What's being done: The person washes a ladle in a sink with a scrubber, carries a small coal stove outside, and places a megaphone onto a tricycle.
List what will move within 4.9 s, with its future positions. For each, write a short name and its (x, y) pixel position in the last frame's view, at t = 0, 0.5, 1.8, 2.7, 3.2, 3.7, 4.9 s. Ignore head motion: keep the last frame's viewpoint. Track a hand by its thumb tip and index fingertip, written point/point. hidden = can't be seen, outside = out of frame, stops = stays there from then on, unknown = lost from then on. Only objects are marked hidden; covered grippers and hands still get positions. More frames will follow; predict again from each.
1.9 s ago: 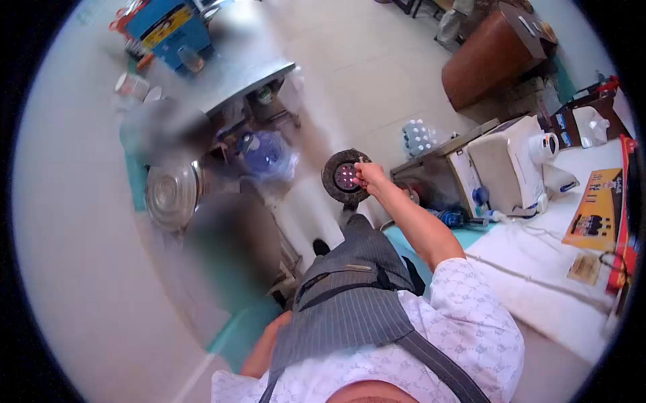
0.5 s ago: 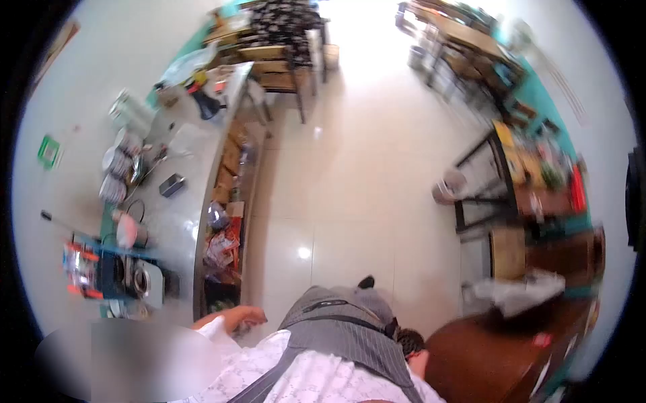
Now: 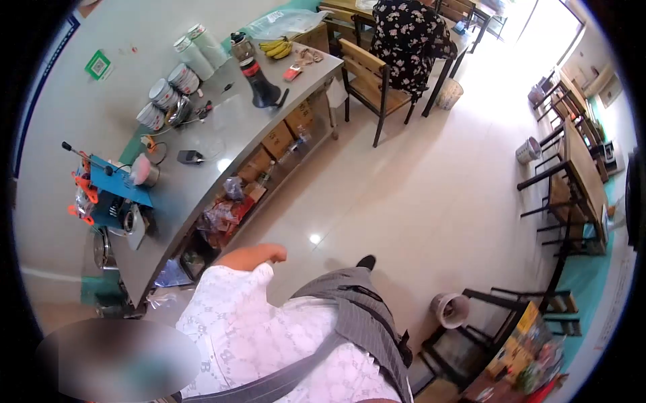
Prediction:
small round coal stove: (392, 343) (477, 253) (481, 128) (526, 144) (539, 120) (540, 90) (541, 62)
black and red megaphone: (260, 85) (260, 85) (303, 43) (502, 57) (518, 50) (511, 36) (533, 32)
left hand: (278, 262)/(273, 263) (311, 106)/(301, 109) (309, 52)/(306, 57) (498, 50)/(497, 50) (518, 47)/(516, 46) (511, 34)/(510, 33) (532, 30)/(532, 29)
right hand: (413, 353)/(410, 357) (490, 271)/(490, 273) (495, 131)/(494, 131) (534, 146)/(533, 148) (546, 126)/(545, 125) (547, 95)/(546, 94) (545, 65)/(545, 64)

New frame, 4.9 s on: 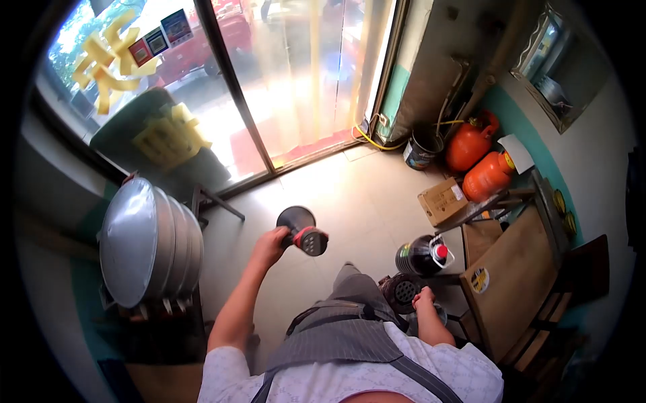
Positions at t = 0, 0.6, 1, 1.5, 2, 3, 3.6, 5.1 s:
small round coal stove: (405, 292) (382, 182) (346, 120) (301, 77) (294, 65) (297, 67) (293, 62) hidden
black and red megaphone: (302, 230) (321, 58) (285, 22) (242, 10) (201, 27) (247, 79) (243, 54) (142, 73)
translucent plastic strip door curtain: (308, 81) (308, 81) (243, 79) (165, 94) (164, 104) hidden hidden hidden
left hand: (292, 243)/(288, 237) (313, 76)/(314, 73) (284, 36)/(281, 40) (234, 26)/(230, 30) (194, 40)/(191, 44) (247, 72)/(246, 74) (246, 57)/(242, 58) (146, 80)/(145, 79)
right hand: (423, 288)/(422, 293) (394, 180)/(395, 181) (355, 117)/(354, 117) (307, 73)/(307, 73) (296, 59)/(296, 60) (301, 67)/(301, 67) (295, 60)/(296, 63) (148, 74)/(153, 79)

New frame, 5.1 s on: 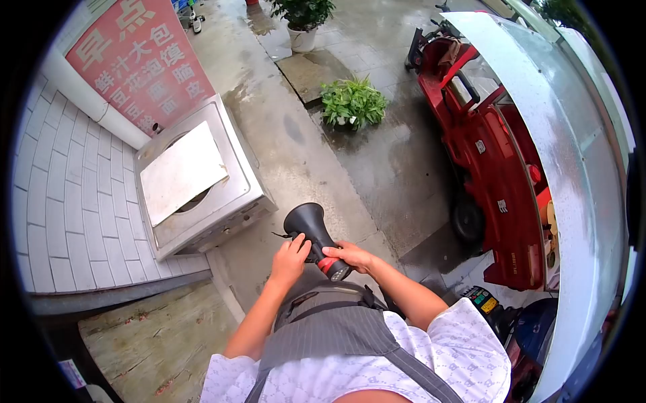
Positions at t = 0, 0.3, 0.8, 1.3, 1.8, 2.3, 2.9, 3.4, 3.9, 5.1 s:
black and red megaphone: (316, 239) (318, 153) (348, 90) (387, 67) (464, 44) (494, 80) (489, 74) (489, 74) (489, 74) hidden
left hand: (302, 254)/(309, 243) (303, 179)/(312, 165) (324, 108)/(329, 97) (322, 88)/(325, 84) (351, 89)/(352, 88) (376, 95)/(374, 96) (376, 100)/(373, 101) unknown
right hand: (326, 249)/(328, 252) (326, 171)/(326, 185) (349, 105)/(345, 118) (382, 82)/(385, 91) (464, 55)/(468, 62) (489, 87)/(497, 96) (467, 51)/(471, 51) unknown

